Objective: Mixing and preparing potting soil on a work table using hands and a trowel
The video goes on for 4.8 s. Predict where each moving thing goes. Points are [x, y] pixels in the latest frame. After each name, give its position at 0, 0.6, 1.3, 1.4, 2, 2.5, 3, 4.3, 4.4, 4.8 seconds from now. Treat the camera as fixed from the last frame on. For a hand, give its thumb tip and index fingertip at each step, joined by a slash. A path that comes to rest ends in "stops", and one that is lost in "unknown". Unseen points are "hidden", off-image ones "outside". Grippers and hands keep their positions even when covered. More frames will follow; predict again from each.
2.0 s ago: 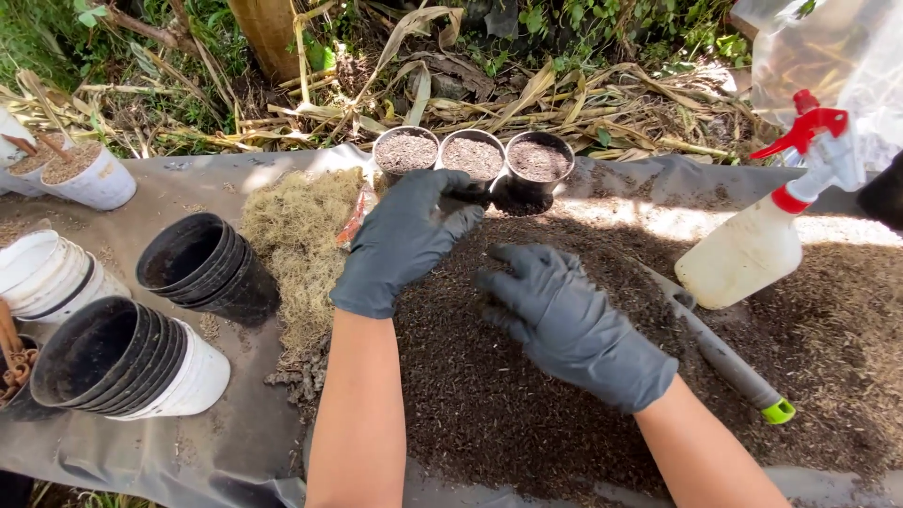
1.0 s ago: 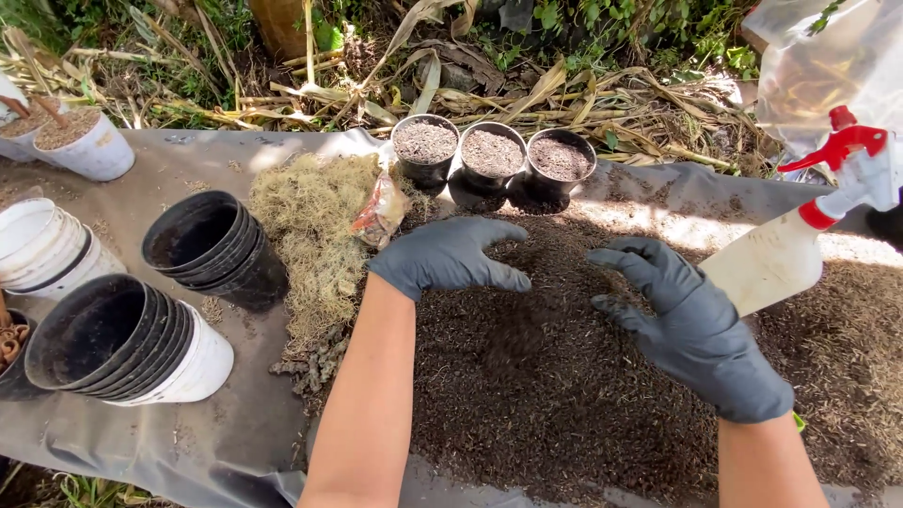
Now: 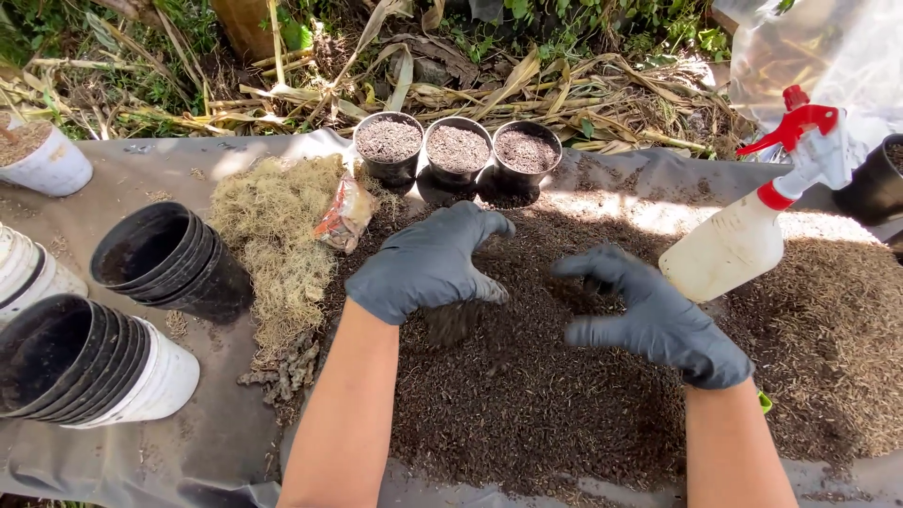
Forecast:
left hand: [516, 312]/[519, 233] [517, 273]/[538, 226] [549, 297]/[569, 238] [562, 342]/[566, 252] [508, 263]/[528, 227] [444, 315]/[447, 253] [478, 241]/[478, 216] [488, 215]/[494, 209] [494, 253]/[493, 213] [469, 349]/[477, 272]
right hand: [563, 335]/[554, 266] [568, 310]/[555, 276] [569, 310]/[554, 281] [567, 308]/[552, 277] [575, 313]/[557, 283] [577, 302]/[556, 270] [534, 354]/[528, 295] [531, 228]/[523, 222] [530, 254]/[518, 233] [543, 350]/[510, 300]

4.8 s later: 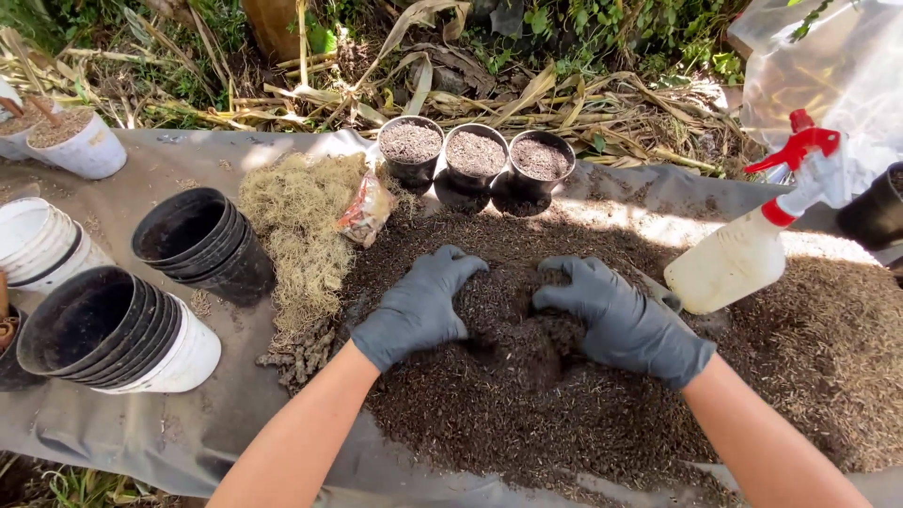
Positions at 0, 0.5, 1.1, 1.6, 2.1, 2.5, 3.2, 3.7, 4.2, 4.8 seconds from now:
left hand: [477, 342]/[488, 270] [513, 237]/[510, 217] [422, 217]/[441, 203] [398, 210]/[429, 203] [397, 204]/[430, 206] [419, 212]/[444, 215] [517, 297]/[504, 232] [464, 258]/[478, 224] [523, 305]/[514, 241] [523, 304]/[511, 243]
right hand: [549, 346]/[519, 296] [552, 249]/[560, 239] [488, 309]/[476, 269] [425, 433]/[405, 417] [428, 312]/[436, 281] [438, 345]/[439, 317] [559, 352]/[634, 275] [500, 308]/[510, 251] [684, 354]/[690, 340] [714, 352]/[723, 326]

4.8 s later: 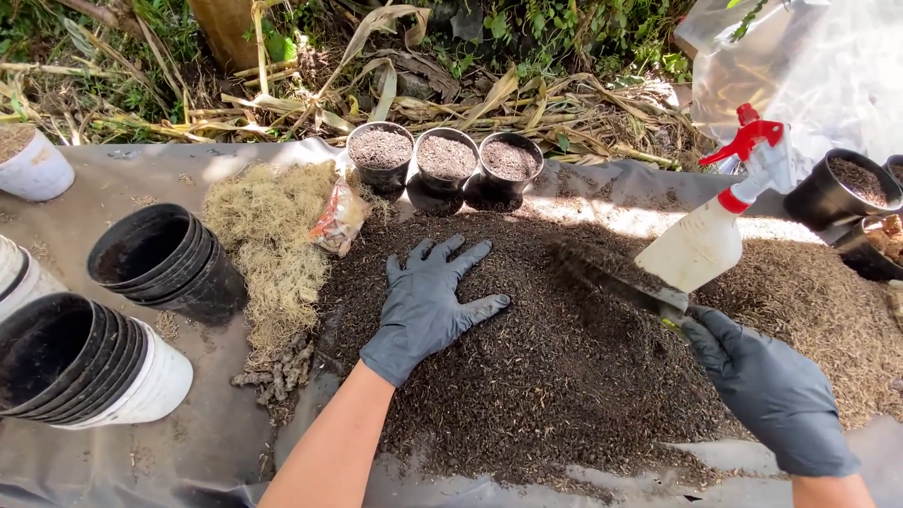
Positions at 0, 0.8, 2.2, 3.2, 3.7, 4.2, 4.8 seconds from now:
garden trowel with gray and green handle: [659, 303] [650, 305] [592, 339] [658, 349] [564, 381] [620, 280] [561, 237]
left hand: [506, 301]/[490, 243] [506, 299]/[490, 243] [443, 246]/[455, 228] [458, 253]/[481, 251] [421, 234]/[441, 235] [489, 301]/[483, 238] [482, 281]/[469, 213]
right hand: [687, 334]/[693, 309] [660, 345]/[669, 327] [626, 389]/[623, 375] [674, 403]/[690, 372] [616, 400]/[618, 371] [640, 314]/[645, 302] [595, 265]/[587, 247]

